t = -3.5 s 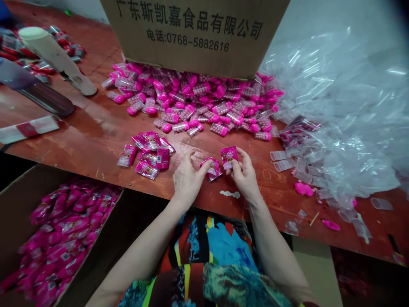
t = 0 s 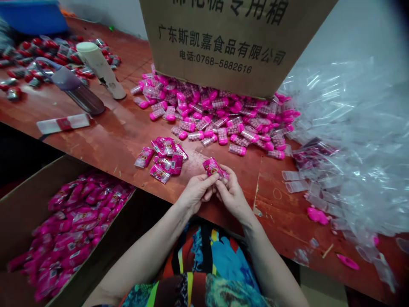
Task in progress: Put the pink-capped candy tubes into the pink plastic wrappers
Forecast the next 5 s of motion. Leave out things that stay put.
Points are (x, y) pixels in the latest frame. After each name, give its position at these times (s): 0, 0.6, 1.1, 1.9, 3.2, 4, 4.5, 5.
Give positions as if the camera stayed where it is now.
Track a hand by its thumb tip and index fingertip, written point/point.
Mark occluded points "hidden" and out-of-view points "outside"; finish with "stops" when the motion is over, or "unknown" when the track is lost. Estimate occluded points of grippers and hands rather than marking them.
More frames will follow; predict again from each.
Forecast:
pink-capped candy tube: (237, 149) (236, 148) (247, 161) (246, 181) (227, 190) (232, 192) (233, 188) (229, 190)
left hand: (221, 173)/(217, 186) (211, 171)/(213, 175) (220, 183)/(223, 181) (230, 185)/(224, 190) (223, 171)/(220, 187) (221, 173)/(219, 186) (219, 173)/(216, 182) (221, 173)/(219, 187)
right hand: (214, 181)/(215, 167) (237, 144)/(239, 146) (248, 169)/(248, 159) (231, 181)/(236, 175) (228, 186)/(226, 179) (238, 183)/(226, 181) (233, 189)/(237, 180) (229, 190)/(233, 182)

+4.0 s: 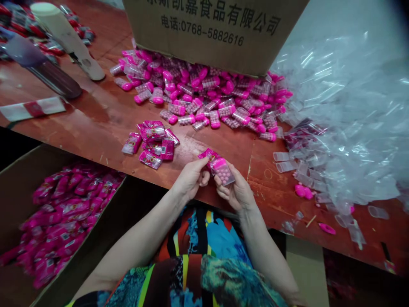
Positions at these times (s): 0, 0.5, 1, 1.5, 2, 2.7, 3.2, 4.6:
pink printed wrapper: (208, 157) (209, 161) (210, 160) (210, 157) (210, 161) (157, 147) (155, 145) hidden
pink-capped candy tube: (223, 171) (224, 167) (220, 170) (221, 175) (214, 166) (157, 147) (155, 145) hidden
pink printed wrapper: hidden hidden hidden hidden hidden (211, 164) (212, 162) (198, 150)
left hand: (212, 154)/(210, 167) (210, 155)/(208, 164) (212, 155)/(210, 169) (222, 164)/(217, 174) (221, 167)/(217, 181) (172, 140)/(184, 152) (214, 160)/(215, 172) (203, 148)/(195, 159)
right hand: (228, 163)/(217, 162) (225, 170)/(229, 161) (221, 171)/(224, 164) (214, 180)/(222, 162) unknown

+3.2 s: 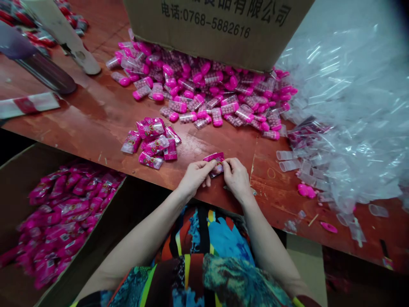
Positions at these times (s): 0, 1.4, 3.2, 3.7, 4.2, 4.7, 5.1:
pink printed wrapper: (215, 161) (201, 149) (207, 154) (204, 151) (206, 152) (204, 156) (210, 155)
pink-capped candy tube: (217, 117) (217, 117) (219, 167) (218, 166) stops
left hand: (218, 160)/(218, 172) (206, 148)/(198, 159) (219, 157)/(213, 169) (219, 157)/(212, 171) (219, 159)/(215, 174) (217, 160)/(212, 174) (220, 163)/(214, 173)
right hand: (224, 161)/(221, 166) (221, 130)/(214, 133) (219, 173)/(219, 156) (213, 175)/(218, 156) (217, 172)/(221, 154) (214, 174)/(216, 157) (211, 179)/(220, 157)

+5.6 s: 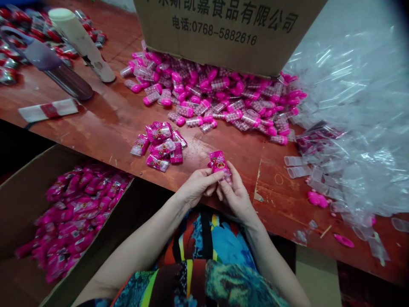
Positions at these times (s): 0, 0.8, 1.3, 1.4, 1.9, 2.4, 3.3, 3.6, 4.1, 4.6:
pink printed wrapper: (218, 162) (216, 164) (218, 168) (219, 169) (166, 147) hidden hidden hidden hidden hidden
pink-capped candy tube: (223, 171) (221, 170) (220, 171) (219, 171) (166, 147) hidden hidden hidden hidden hidden
pink printed wrapper: hidden hidden hidden hidden (219, 168) (217, 168) (210, 144) (203, 141) (204, 139) (210, 149)
pink-capped candy tube: hidden hidden hidden hidden hidden hidden hidden hidden (218, 125) (234, 162)
left hand: (226, 171)/(223, 182) (220, 166)/(217, 181) (225, 177)/(223, 186) (226, 178)/(225, 189) (182, 145)/(193, 158) (220, 171)/(224, 182) (218, 140)/(209, 154) (205, 138)/(198, 149) (206, 138)/(199, 148) (210, 150)/(205, 154)
right hand: (220, 179)/(226, 160) (215, 180)/(223, 160) (221, 178)/(225, 160) (221, 179)/(224, 160) (228, 166)/(226, 161) (226, 169)/(225, 174) (216, 145)/(215, 155) (211, 129)/(210, 140) (215, 130)/(216, 120) (241, 153)/(231, 162)

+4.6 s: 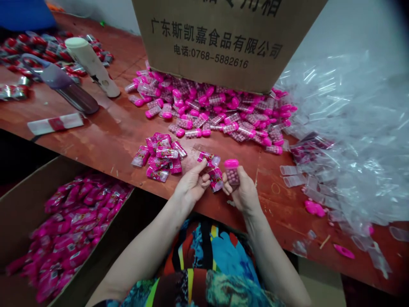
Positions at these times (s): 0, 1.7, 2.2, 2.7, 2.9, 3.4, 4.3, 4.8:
pink printed wrapper: (208, 159) hidden (204, 164) (165, 153) hidden hidden hidden hidden
pink-capped candy tube: (232, 173) hidden (208, 167) (166, 153) hidden hidden hidden hidden
pink-capped candy tube: (193, 133) (193, 133) (193, 133) (193, 133) (193, 133) (204, 145) (241, 157) (243, 170)

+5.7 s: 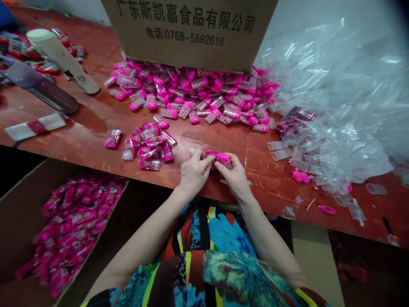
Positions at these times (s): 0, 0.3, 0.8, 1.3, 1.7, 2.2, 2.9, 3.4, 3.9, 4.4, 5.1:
pink printed wrapper: (211, 157) (209, 158) (207, 158) (207, 162) (204, 160) (203, 159) (202, 154) (209, 161) (165, 142) (183, 150) (183, 150)
pink-capped candy tube: (224, 159) (228, 158) (228, 160) (227, 158) (221, 166) (216, 170) (217, 170) (212, 163) (165, 142) (183, 150) (183, 150)
left hand: (210, 161)/(214, 157) (208, 157)/(206, 156) (214, 162)/(210, 168) (213, 160)/(206, 170) (202, 153)/(197, 162) (205, 154)/(202, 163) (215, 159)/(208, 173) (222, 170)/(218, 182) (172, 140)/(181, 150) (204, 162)/(203, 168) (203, 160)/(196, 173)
right hand: (216, 162)/(221, 157) (216, 162)/(223, 156) (217, 165)/(221, 161) (215, 163)/(221, 157) (220, 163)/(219, 166) (216, 168)/(212, 160) (218, 172)/(217, 160) (219, 167)/(215, 156) (220, 159)/(216, 153) (210, 166)/(205, 160) (212, 164)/(210, 157)

